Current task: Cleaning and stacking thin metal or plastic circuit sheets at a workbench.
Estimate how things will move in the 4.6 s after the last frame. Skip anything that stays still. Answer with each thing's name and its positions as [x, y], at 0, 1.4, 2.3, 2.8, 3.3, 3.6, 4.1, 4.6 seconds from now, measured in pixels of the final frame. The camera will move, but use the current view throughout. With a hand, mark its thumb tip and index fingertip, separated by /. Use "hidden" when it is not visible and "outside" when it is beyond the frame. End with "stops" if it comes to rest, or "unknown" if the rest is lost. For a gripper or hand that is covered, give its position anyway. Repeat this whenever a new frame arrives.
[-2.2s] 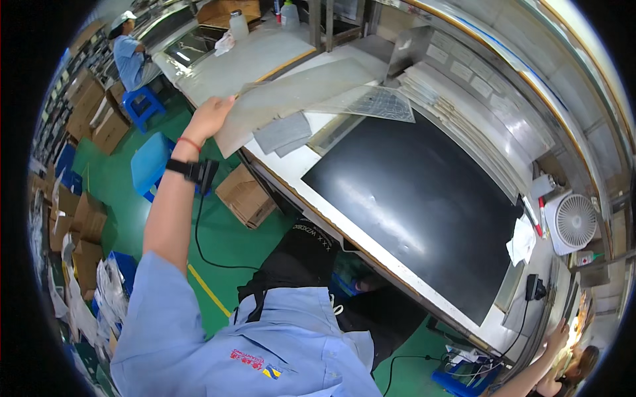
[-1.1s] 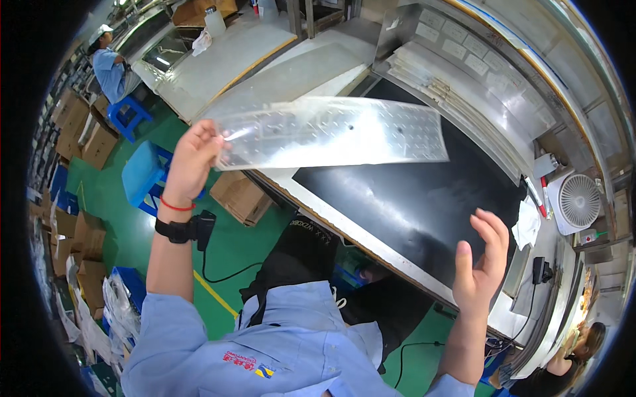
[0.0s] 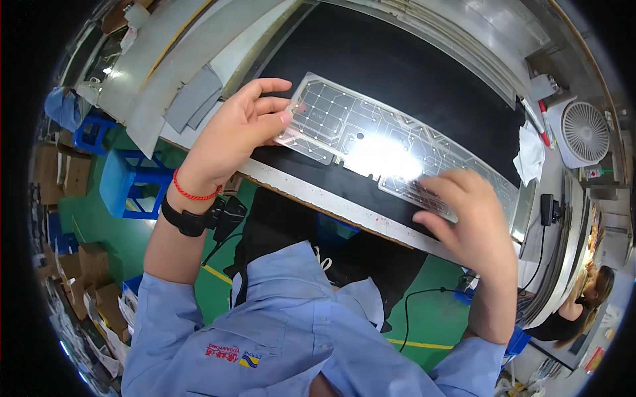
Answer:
transparent layered keyboard circuit sheet: [402, 157] [396, 167] [416, 168] stops
left hand: [283, 117]/[289, 90] [317, 119]/[299, 82] [320, 130]/[344, 87] [346, 105]/[374, 88] [328, 95]/[331, 95] [316, 97]/[324, 98] [319, 111]/[332, 96] [320, 109]/[332, 93]
right hand: [427, 207]/[434, 190] [404, 125]/[400, 98] [504, 101]/[447, 130] [500, 108]/[473, 91] [398, 240]/[404, 222] [398, 234]/[406, 213] [450, 240]/[460, 222] [539, 176]/[547, 175]

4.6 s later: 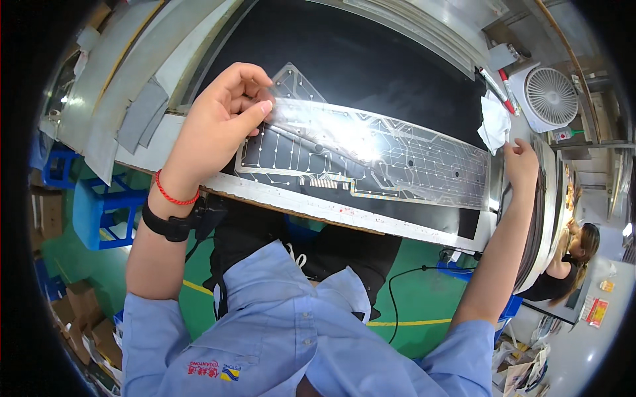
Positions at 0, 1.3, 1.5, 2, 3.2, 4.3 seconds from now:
transparent layered keyboard circuit sheet: [373, 151] [351, 145] [350, 142] [353, 138] [350, 134] [350, 132]
small folded white wipe: hidden [308, 181] [306, 180] [319, 176] [309, 172] [342, 190]
left hand: [265, 105]/[277, 87] [274, 145]/[287, 100] [276, 142]/[285, 102] [282, 124]/[281, 110] [266, 125]/[270, 111] [279, 120]/[279, 106]
right hand: [506, 142]/[514, 139] [320, 196]/[314, 169] [324, 198]/[311, 173] [326, 193]/[323, 165] [343, 216]/[321, 170] [365, 222]/[344, 181]

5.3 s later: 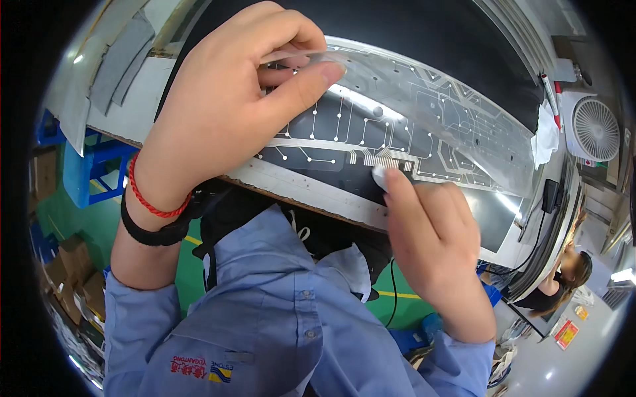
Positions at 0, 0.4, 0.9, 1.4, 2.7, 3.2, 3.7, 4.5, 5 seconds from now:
small folded white wipe: [380, 176] [385, 184] [357, 156] [396, 177] [359, 151] [398, 177] [396, 163] [379, 151] [420, 185]
left hand: [312, 75]/[313, 57] [316, 74]/[316, 58] [313, 72]/[312, 53] [309, 71]/[312, 56] [314, 73]/[311, 56] [302, 74]/[309, 57] [298, 76]/[308, 59] [306, 73]/[309, 53] [308, 69]/[309, 54]
right hand: [395, 218]/[387, 165] [403, 224]/[397, 168] [393, 209]/[378, 152] [413, 214]/[409, 166] [383, 203]/[374, 159] [408, 214]/[400, 174] [411, 191]/[406, 156] [400, 186]/[398, 147] [423, 209]/[427, 176]

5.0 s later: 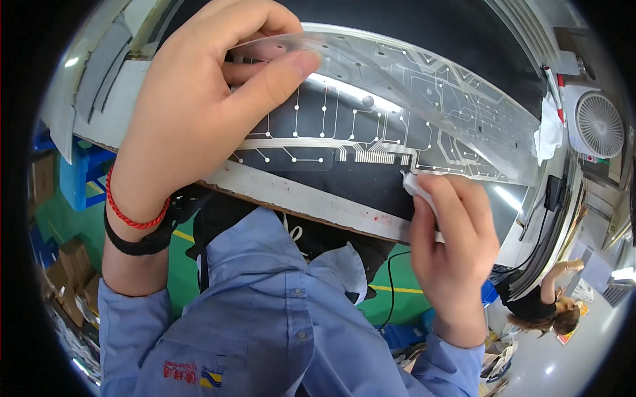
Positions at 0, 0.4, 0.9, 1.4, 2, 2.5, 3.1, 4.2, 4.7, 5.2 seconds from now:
small folded white wipe: [414, 186] [410, 190] [369, 151] [416, 189] [412, 177] [415, 182] [401, 167] [345, 146] [380, 186] [339, 151]
right hand: [418, 212]/[422, 177] [408, 212]/[413, 173] [389, 192]/[391, 150] [421, 199]/[425, 170] [416, 200]/[423, 172] [413, 204]/[424, 172] [401, 194]/[408, 152] [364, 186]/[354, 147] [384, 217]/[382, 181] [367, 201]/[356, 156]

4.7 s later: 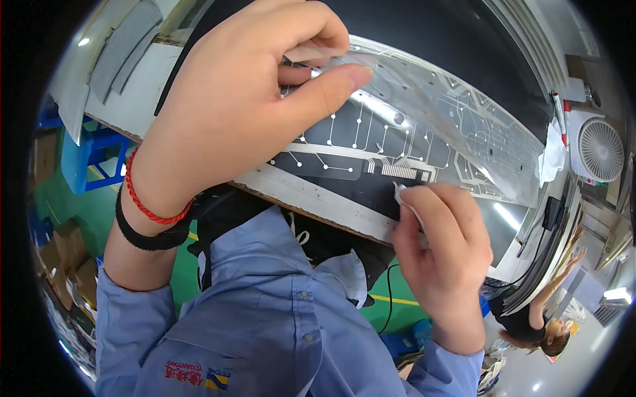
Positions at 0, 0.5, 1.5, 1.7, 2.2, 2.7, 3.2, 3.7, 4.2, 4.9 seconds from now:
small folded white wipe: [401, 195] [368, 158] [417, 181] [400, 168] [421, 179] [374, 150] [410, 188] [415, 183] [420, 178] [420, 180]
left hand: [334, 77]/[336, 52] [335, 74]/[335, 52] [335, 75]/[337, 51] [331, 76]/[333, 53] [330, 75]/[333, 55] [330, 70]/[332, 51] [334, 73]/[333, 52] [335, 74]/[335, 52] [335, 71]/[336, 52] [324, 68]/[323, 54]
right hand: [401, 224]/[406, 190] [388, 209]/[385, 166] [418, 224]/[421, 187] [408, 213]/[407, 173] [427, 204]/[427, 178] [397, 184]/[389, 167] [420, 221]/[419, 186] [385, 176]/[375, 158] [424, 218]/[425, 188] [422, 212]/[428, 182]

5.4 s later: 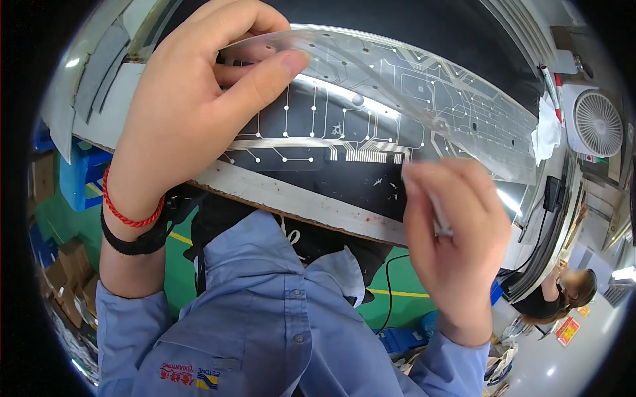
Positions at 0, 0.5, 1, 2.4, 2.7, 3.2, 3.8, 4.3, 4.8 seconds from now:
transparent layered keyboard circuit sheet: [402, 105] [403, 110] [403, 114] [424, 124] [427, 125] [421, 125] [418, 124] [413, 125] [409, 121]
small folded white wipe: [437, 210] [377, 149] [405, 184] hidden hidden hidden hidden hidden hidden
crumpled white cloth: [546, 129] [546, 129] [546, 129] [546, 129] [538, 128] [554, 244] [283, 200] [321, 255] [389, 158]
left hand: [278, 65]/[278, 49] [274, 65]/[276, 52] [277, 69]/[285, 50] [295, 60]/[286, 49] [293, 58]/[279, 51] [292, 57]/[285, 50] [291, 55]/[282, 44] [294, 59]/[284, 48] [284, 59]/[280, 49]
right hand: [409, 205]/[408, 174] [394, 172]/[388, 155] [409, 222]/[411, 185] [555, 129]/[554, 119] [546, 127]/[556, 122] [557, 260]/[565, 245] [343, 226]/[305, 207] [349, 266]/[308, 250] [395, 227]/[378, 200]

